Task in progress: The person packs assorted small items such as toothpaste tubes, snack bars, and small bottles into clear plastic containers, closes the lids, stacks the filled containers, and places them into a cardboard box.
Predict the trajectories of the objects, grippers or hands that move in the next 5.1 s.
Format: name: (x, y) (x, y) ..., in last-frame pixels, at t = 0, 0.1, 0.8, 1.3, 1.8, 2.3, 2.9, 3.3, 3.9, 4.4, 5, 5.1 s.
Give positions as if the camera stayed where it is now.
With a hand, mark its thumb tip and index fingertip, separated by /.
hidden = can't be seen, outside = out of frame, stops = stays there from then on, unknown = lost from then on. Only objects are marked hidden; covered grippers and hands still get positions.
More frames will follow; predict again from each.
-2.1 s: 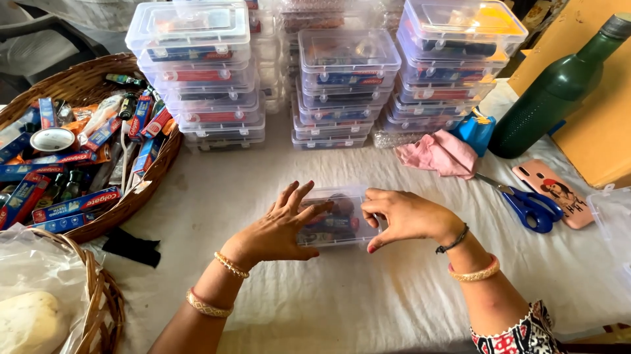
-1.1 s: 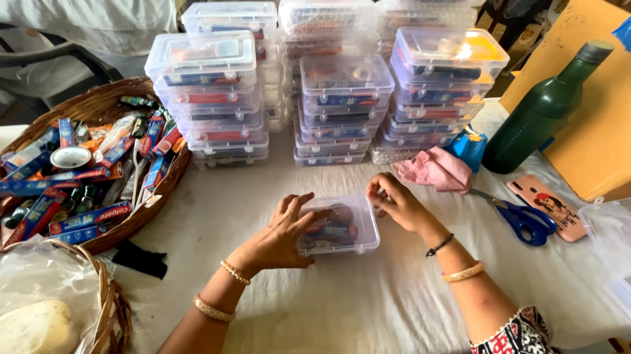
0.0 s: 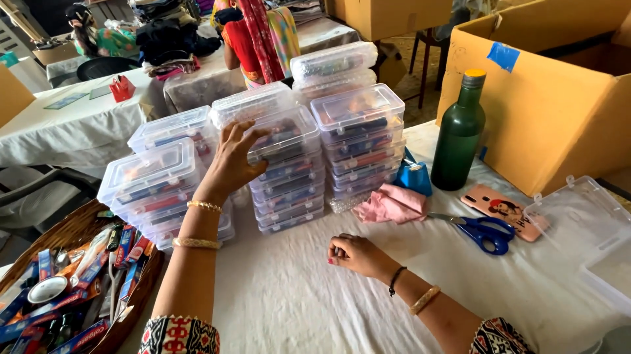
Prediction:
pink cloth: (393, 205) (393, 205) (390, 206) (379, 213) (374, 208) (371, 212) (376, 222) (370, 227) (353, 245) (364, 256) (366, 245) (366, 246)
small round brown jar: (47, 290) (47, 290) (47, 290) (47, 290) (47, 290) (47, 290) hidden hidden hidden (307, 275) (220, 279) (220, 279)
left hand: (266, 167)/(268, 132) (267, 170)/(264, 134) (301, 287)/(297, 253) (339, 351)/(347, 304) outside (14, 343)/(7, 337) (83, 282)/(77, 265) (95, 257)/(87, 255) (330, 276)/(329, 237) (329, 282)/(318, 239) (230, 259)/(223, 246) (195, 241)/(192, 240)
right hand: (330, 261)/(336, 256) (329, 262)/(335, 256) (354, 224)/(357, 216) (375, 225)/(376, 215) (369, 228)/(371, 214) (366, 231)/(370, 217) (365, 238)/(371, 225) (358, 243)/(364, 228) (340, 235)/(327, 225) (340, 239)/(331, 243) (342, 240)/(345, 243) (343, 241)/(347, 242)

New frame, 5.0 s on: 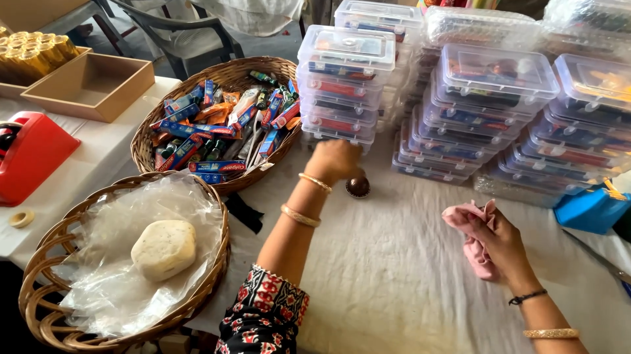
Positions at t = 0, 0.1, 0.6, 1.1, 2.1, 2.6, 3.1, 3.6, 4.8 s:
pink cloth: (473, 234) (472, 235) (470, 232) (478, 225) (458, 240) (475, 231) (468, 235) stops
small blue toothpaste box: hidden hidden hidden (364, 151) (446, 201) (401, 201) (395, 200) stops
left hand: (357, 173)/(353, 158) (336, 140)/(331, 137) (273, 140)/(265, 138) (351, 150)/(352, 136) (437, 206)/(435, 181) (389, 193)/(386, 179) (286, 123)/(288, 121) (277, 137)/(267, 138) (276, 139)/(265, 122)
right hand: (472, 217)/(470, 222) (472, 219)/(471, 222) (470, 220)/(469, 219) (503, 212)/(487, 210) (447, 236)/(449, 235) (473, 220)/(476, 234) (465, 225)/(476, 238) (464, 227)/(476, 239) (462, 230)/(466, 217)

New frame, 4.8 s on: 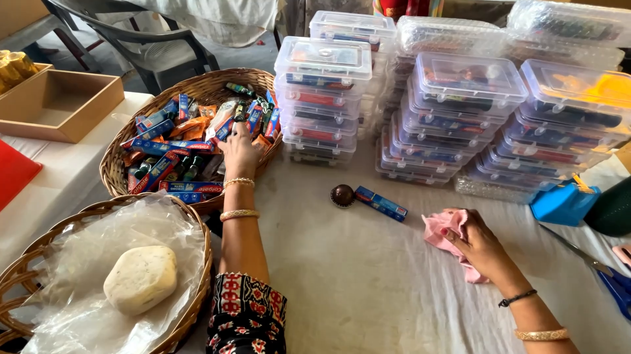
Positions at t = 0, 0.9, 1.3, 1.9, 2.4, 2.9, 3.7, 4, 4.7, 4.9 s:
pink cloth: (451, 237) (447, 258) (460, 248) (470, 237) (457, 241) (458, 243) (460, 245) (466, 246) (471, 250) (475, 253)
small orange packet: hidden (437, 252) (442, 254) (399, 214) (389, 222) stops
small dark green bottle: hidden hidden hidden hidden hidden hidden hidden hidden (261, 178) (354, 216)
left hand: (257, 151)/(244, 133) (448, 236)/(453, 222) (447, 229)/(451, 217) (395, 200)/(401, 191) (404, 174)/(403, 174) (279, 127)/(262, 113) (194, 159)/(192, 146) (192, 159)/(191, 153) (254, 141)/(262, 134) (342, 179)/(343, 173)
right hand: (445, 230)/(447, 216) (439, 236)/(436, 222) (432, 241)/(437, 241) (444, 233)/(463, 239) (432, 239)/(448, 241) (433, 239)/(450, 238) (433, 242)/(444, 236) (433, 243)/(443, 234) (439, 230)/(439, 225) (448, 225)/(440, 213)

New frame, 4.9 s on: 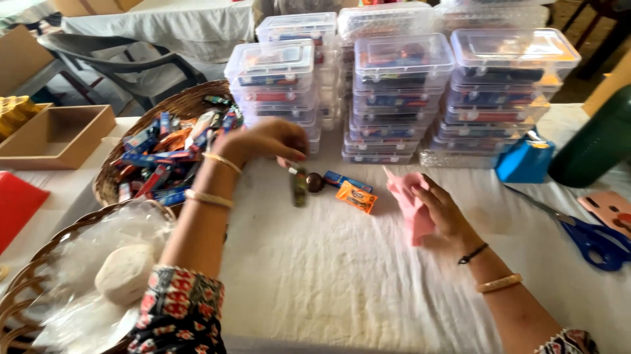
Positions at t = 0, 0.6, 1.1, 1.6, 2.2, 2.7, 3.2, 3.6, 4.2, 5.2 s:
pink cloth: (410, 204) (414, 220) (435, 188) (438, 193) (423, 194) (420, 190) stops
small dark green bottle: (298, 185) (400, 198) (333, 193) (332, 201) (326, 200) stops
small clear plastic bag: hidden hidden hidden hidden hidden hidden hidden hidden (104, 277) (177, 221)
left hand: (301, 160)/(305, 155) (389, 186)/(395, 175) (333, 169)/(335, 168) (316, 190)/(323, 169) (335, 180)/(339, 160) (247, 294)/(256, 281) (100, 273)/(82, 271) (111, 274)/(80, 248) (68, 262)/(68, 263) (121, 251)/(112, 245)
right hand: (416, 192)/(411, 183) (395, 207)/(389, 191) (429, 192)/(431, 175) (433, 204)/(443, 171) (431, 192)/(429, 178) (430, 178)/(434, 164) (376, 182)/(380, 177) (203, 237)/(193, 225) (151, 287)/(119, 242) (197, 197)/(194, 170)

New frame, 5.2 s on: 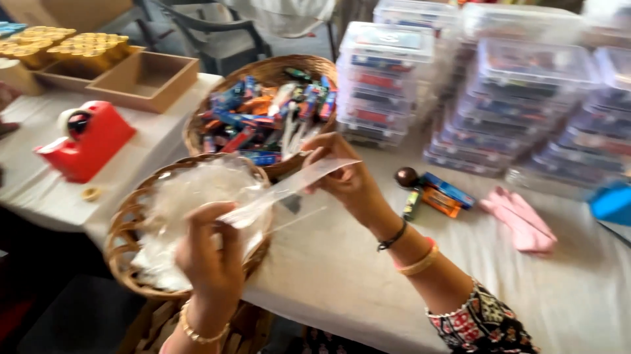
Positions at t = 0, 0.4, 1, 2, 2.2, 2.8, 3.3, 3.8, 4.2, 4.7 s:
small dark green bottle: (411, 203) (411, 203) (411, 203) (411, 203) (436, 206) (454, 197) (426, 202) (418, 206) (385, 221) (377, 222)
small clear plastic bag: (286, 197) (401, 191) (378, 211) (375, 213) (373, 214) (377, 216) (378, 216) (376, 217) (383, 216) (382, 213)
left hand: (232, 215)/(225, 208) (398, 184)/(386, 143) (373, 179)/(370, 179) (377, 190)/(369, 193) (376, 190)/(372, 194) (381, 191)/(384, 193) (384, 192)/(386, 192) (384, 193)/(384, 194) (385, 187)/(386, 189) (385, 186)/(382, 183)
right hand: (308, 177)/(307, 148) (435, 196)/(436, 197) (420, 212)/(416, 199) (416, 216)/(416, 203) (424, 220)/(431, 207) (452, 192)/(467, 176) (446, 193)/(445, 184) (438, 196)/(445, 188) (420, 206)/(418, 206) (404, 217)/(419, 192)

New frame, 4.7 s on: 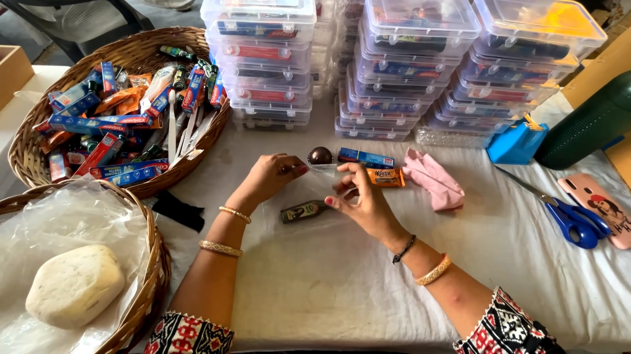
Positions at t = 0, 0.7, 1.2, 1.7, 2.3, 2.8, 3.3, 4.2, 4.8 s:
small blue toothpaste box: (366, 157) (366, 157) (366, 157) (372, 148) (382, 167) (350, 180) (303, 199) stops
small orange packet: (384, 177) (384, 177) (384, 177) (384, 177) (384, 177) (384, 177) (384, 177) (382, 185) (337, 191)
small dark green bottle: (304, 210) (296, 221) stops
left hand: (305, 170)/(303, 166) (300, 170)/(297, 166) (295, 164)/(293, 160) (273, 169)/(279, 165) (275, 173)/(278, 168) (276, 172)/(279, 168) (276, 172)/(278, 168) (282, 172)/(282, 167) (286, 171)/(285, 166)
right hand: (328, 201)/(339, 171) (320, 223)/(310, 177) (363, 167)/(363, 149) (385, 156)/(385, 145) (398, 156)/(393, 147) (372, 167)/(374, 160) (340, 190)/(332, 182) (382, 200)/(380, 172) (351, 192)/(344, 174)

